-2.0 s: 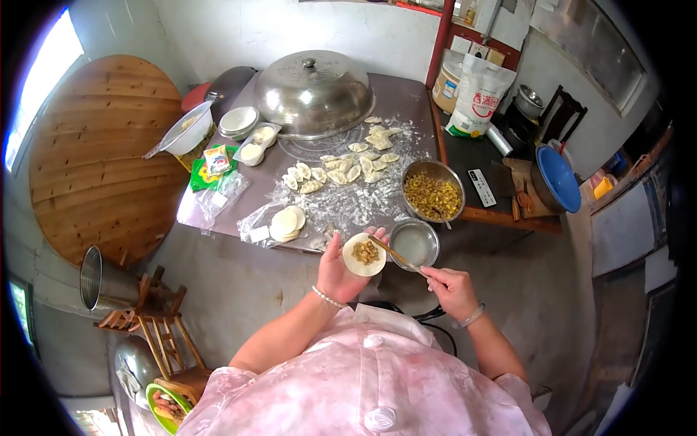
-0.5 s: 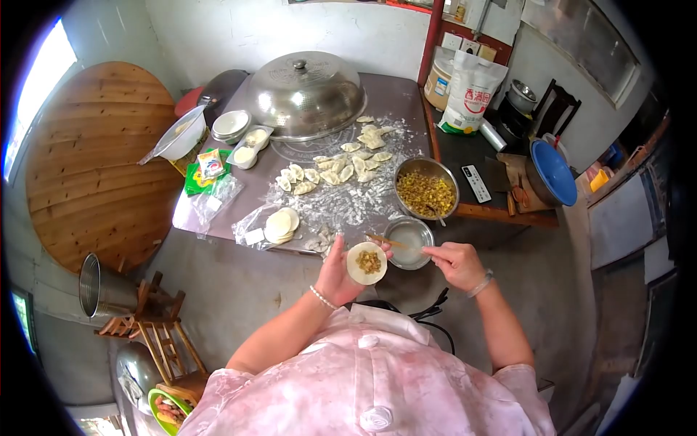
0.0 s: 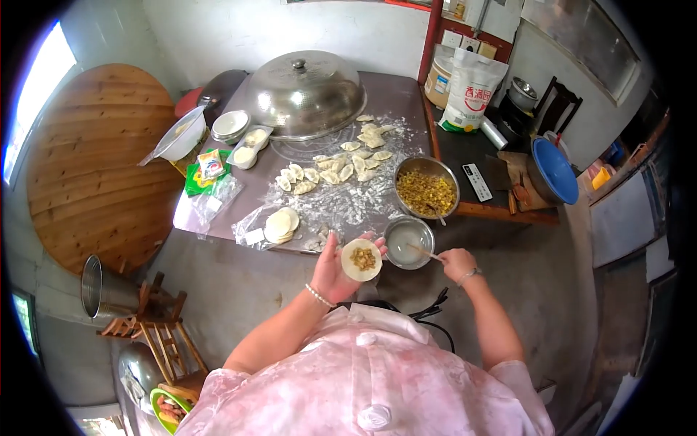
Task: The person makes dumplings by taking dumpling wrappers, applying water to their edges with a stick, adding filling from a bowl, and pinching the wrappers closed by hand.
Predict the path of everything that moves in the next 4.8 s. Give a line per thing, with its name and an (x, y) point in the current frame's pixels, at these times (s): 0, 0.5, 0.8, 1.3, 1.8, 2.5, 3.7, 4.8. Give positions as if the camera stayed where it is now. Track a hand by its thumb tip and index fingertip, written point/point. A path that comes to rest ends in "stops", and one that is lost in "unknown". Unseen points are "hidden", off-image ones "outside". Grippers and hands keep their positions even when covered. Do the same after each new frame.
round dumpling wrapper with filling: (362, 259) (366, 264) (369, 267) (360, 256) (359, 236) (346, 229) (344, 239) (353, 243)
wooden stick: (428, 253) (382, 249) (389, 247) (428, 253) (367, 248) (384, 252) (422, 239) (411, 218)
right hand: (446, 260)/(441, 256) (431, 254)/(419, 248) (433, 253)/(421, 248) (447, 259)/(440, 257) (407, 269)/(399, 257) (428, 264)/(418, 257) (437, 247)/(434, 245) (418, 242)/(416, 237)

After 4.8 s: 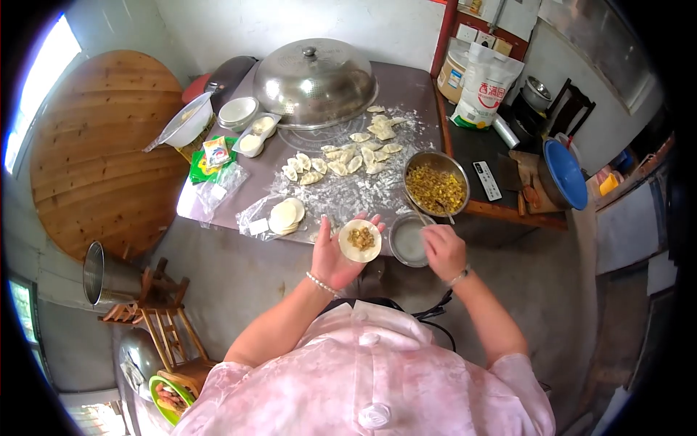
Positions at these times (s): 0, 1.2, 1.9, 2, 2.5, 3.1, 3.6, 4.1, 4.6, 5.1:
round dumpling wrapper with filling: (359, 240) (382, 261) (393, 264) (397, 262) (404, 267) (400, 263) (399, 267) (400, 268) (405, 277) (406, 273)
left hand: (325, 217)/(368, 213) (356, 235)/(402, 239) (385, 270)/(405, 242) (395, 277)/(402, 242) (391, 270)/(393, 257) (388, 263)/(390, 258) (399, 271)/(402, 258) (400, 270)/(400, 265) (405, 277)/(408, 261) (402, 274)/(404, 267)
right hand: (426, 242)/(425, 236) (401, 263)/(403, 257) (412, 261)/(416, 247) (416, 260)/(422, 245) (422, 262)/(426, 249) (408, 276)/(423, 246) (414, 269)/(417, 265) (410, 275)/(415, 270) (419, 276)/(417, 276) (419, 272)/(423, 268)

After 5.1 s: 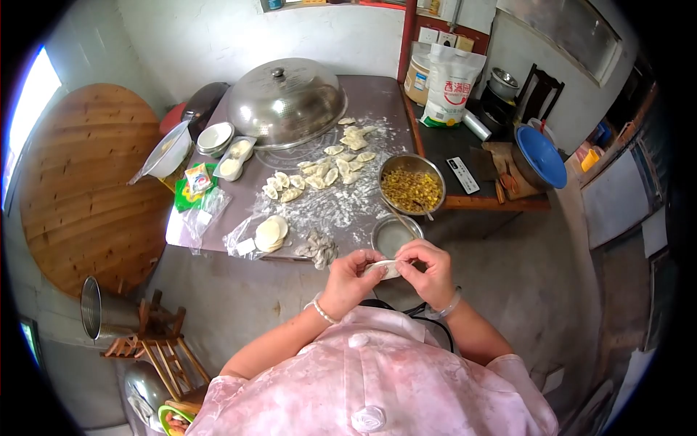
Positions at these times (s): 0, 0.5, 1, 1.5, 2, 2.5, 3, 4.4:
right hand: (398, 265)/(401, 261) (396, 271)/(399, 265) (396, 266)/(398, 262) (398, 263)/(397, 257) (394, 270)/(395, 264) (395, 265)/(394, 258) (393, 264)/(395, 262) (386, 272)/(383, 256)

